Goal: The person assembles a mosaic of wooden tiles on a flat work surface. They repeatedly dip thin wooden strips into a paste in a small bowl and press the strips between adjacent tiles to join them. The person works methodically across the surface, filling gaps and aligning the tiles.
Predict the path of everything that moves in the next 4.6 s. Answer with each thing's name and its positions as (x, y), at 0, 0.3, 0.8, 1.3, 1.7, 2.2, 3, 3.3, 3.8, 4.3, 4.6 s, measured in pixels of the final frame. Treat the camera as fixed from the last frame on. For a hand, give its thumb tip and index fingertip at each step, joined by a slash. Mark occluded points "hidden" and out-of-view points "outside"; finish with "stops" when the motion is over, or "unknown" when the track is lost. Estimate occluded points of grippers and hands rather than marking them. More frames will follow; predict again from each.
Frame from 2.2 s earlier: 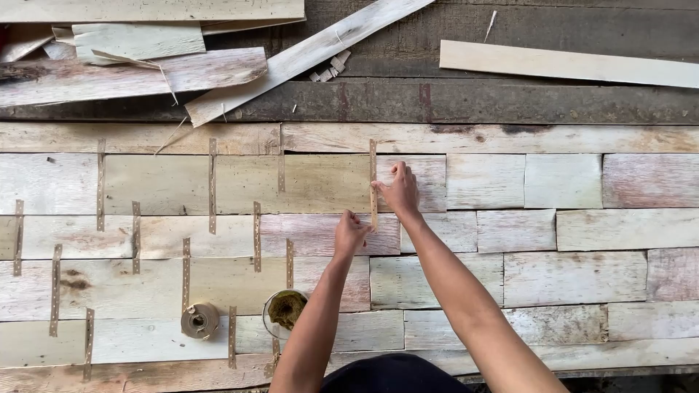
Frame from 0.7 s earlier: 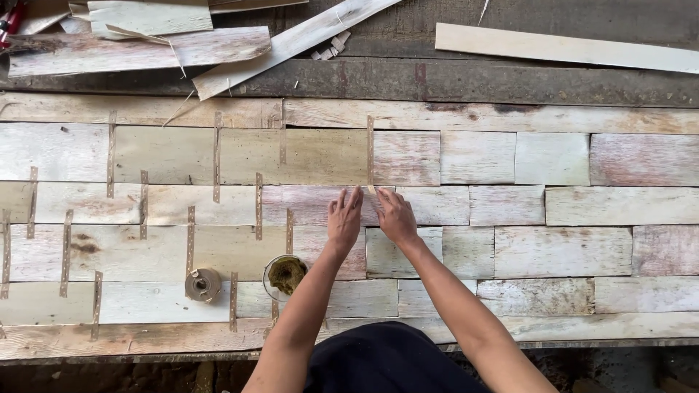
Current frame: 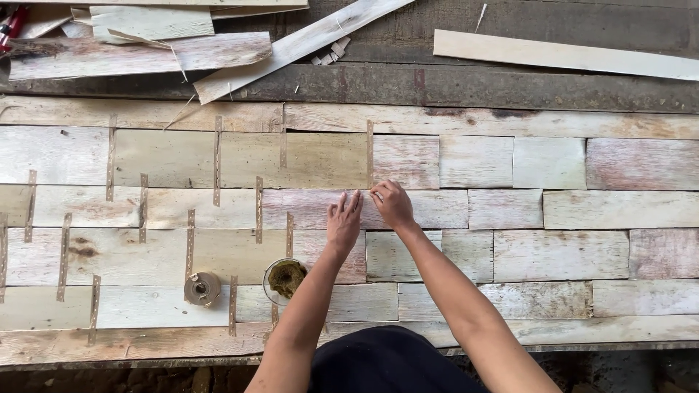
right hand: (371, 197)/(372, 193) (372, 192)/(371, 190) (372, 203)/(370, 198) (370, 219)/(366, 212) (369, 215)/(372, 192) (368, 204)/(367, 186) (365, 192)/(365, 174) (365, 186)/(368, 164) (356, 151)/(366, 129) (353, 139)/(365, 116) (356, 158)/(365, 136)

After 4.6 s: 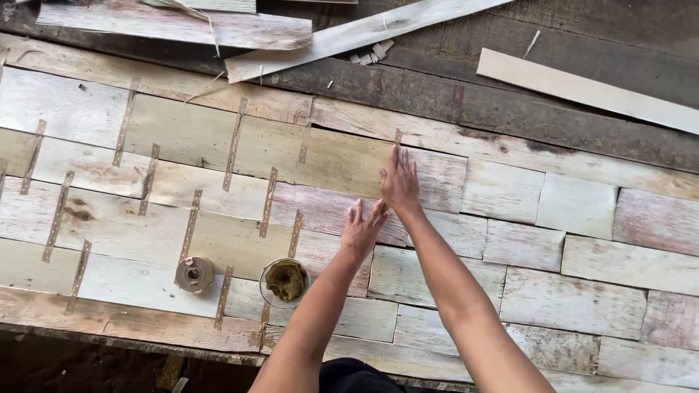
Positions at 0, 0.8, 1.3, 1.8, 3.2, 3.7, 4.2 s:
roll of brown tape: (194, 274) (194, 274) (194, 274) (194, 274) (193, 276) (211, 332) (203, 360)
left hand: (369, 236)/(386, 216) (369, 232)/(387, 211) (365, 242)/(376, 223) (338, 341)/(330, 333) (198, 293)/(197, 257) (217, 358)/(219, 306) (213, 382)/(227, 334)
right hand: (381, 168)/(393, 147) (399, 279)/(405, 256) (399, 333)/(395, 323) (365, 332)/(372, 336) (284, 362)/(284, 355) (211, 371)/(226, 327) (205, 371)/(214, 351)

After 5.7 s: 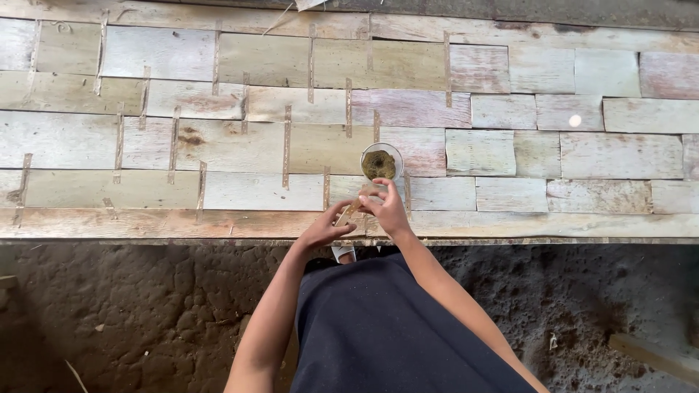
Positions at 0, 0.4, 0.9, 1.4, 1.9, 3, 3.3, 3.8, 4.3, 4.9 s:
right hand: (365, 196)/(378, 181) (351, 211)/(357, 205) (349, 208)/(356, 204) (352, 209)/(357, 208) (359, 195)/(361, 197) (358, 199)/(363, 190) (345, 212)/(349, 209) (357, 198)/(358, 198) (361, 192)/(362, 191) (351, 204)/(354, 202)

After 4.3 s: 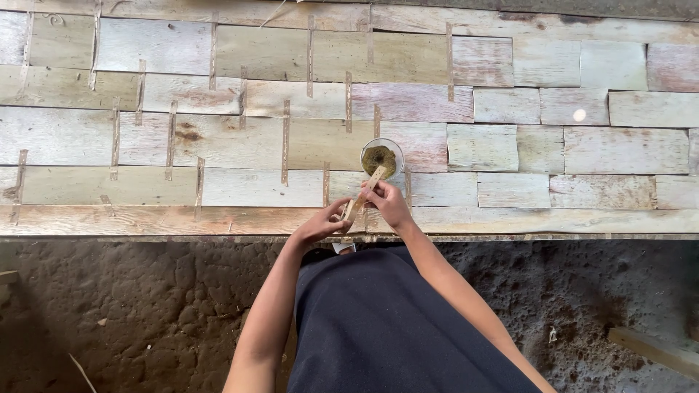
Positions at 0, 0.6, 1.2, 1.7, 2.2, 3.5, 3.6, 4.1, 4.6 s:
roll of brown tape: (346, 213) (343, 211) (339, 215) (339, 222) (305, 197) (282, 204) stops
perforated brown tape strip: (372, 180) (360, 177) (350, 184) (343, 197) (353, 178) (351, 151) stops
left hand: (351, 225)/(353, 200) (348, 212)/(351, 198) (352, 210)/(358, 201) (340, 217)/(353, 214) (314, 201)/(310, 180) (372, 171)/(364, 166) (365, 167)/(364, 159) (380, 179)/(384, 168) (382, 189)/(383, 172)
right hand: (360, 188)/(361, 187) (350, 201)/(353, 198) (350, 211)/(352, 201) (343, 219)/(345, 210) (356, 206)/(360, 196) (384, 166)/(384, 160) (386, 164)/(385, 160) (390, 169)/(390, 164) (389, 167)/(388, 169)

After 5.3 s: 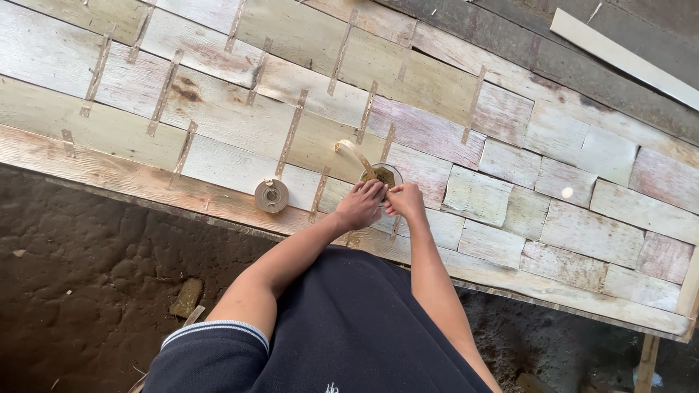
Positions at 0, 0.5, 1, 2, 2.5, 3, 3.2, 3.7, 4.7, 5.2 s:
small clear bowl of brown paste: (383, 180) (383, 179) (383, 180) (383, 183) (384, 181) (382, 182) (382, 183) (366, 172) (360, 173) (360, 173)
perforated brown tape strip: (359, 156) (356, 155) (359, 154) (383, 189) (394, 196) (408, 204) (417, 207) (508, 212) (516, 207) (502, 195)
left hand: (378, 212)/(384, 190) (376, 210)/(385, 188) (371, 208)/(383, 185) (368, 204)/(383, 186) (371, 205)/(386, 187) (379, 210)/(383, 188) (380, 209)/(383, 187) (373, 193)/(367, 171) (501, 206)/(504, 201) (495, 198)/(499, 195)
right hand: (386, 194)/(386, 195) (389, 193)/(385, 195) (390, 195)/(387, 196) (401, 206)/(400, 205) (416, 215)/(415, 215) (438, 223)/(438, 225) (451, 226)/(453, 229) (525, 217)/(520, 219) (536, 205)/(529, 215) (531, 196)/(530, 193)

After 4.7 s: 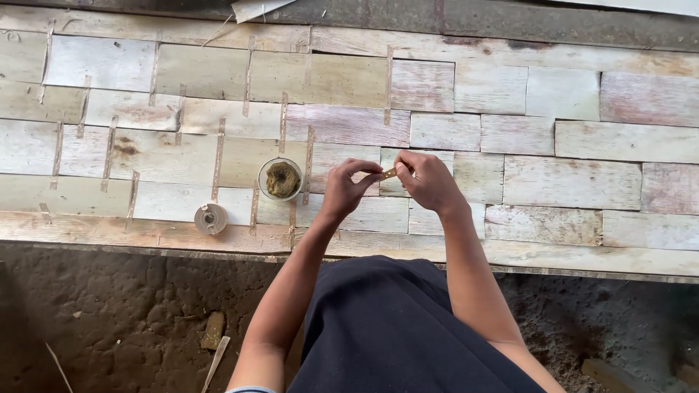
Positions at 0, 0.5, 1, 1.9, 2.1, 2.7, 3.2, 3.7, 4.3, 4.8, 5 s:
perforated brown tape strip: (389, 174) (376, 166) (371, 169) (374, 170) (370, 174) (376, 172) (385, 170) (380, 178) stops
left hand: (382, 177)/(381, 171) (370, 170)/(370, 166) (373, 168)/(370, 159) (366, 183)/(362, 168) (366, 188)/(365, 178) (365, 195)/(362, 180) (374, 222)/(365, 210) (377, 224)/(369, 215) stops
right hand: (398, 166)/(400, 178) (396, 159)/(397, 155) (382, 166)/(384, 165) (380, 167)/(382, 166) (378, 169)/(379, 169) (391, 154)/(392, 153) (396, 132)/(396, 129) (383, 142)/(385, 139) stops

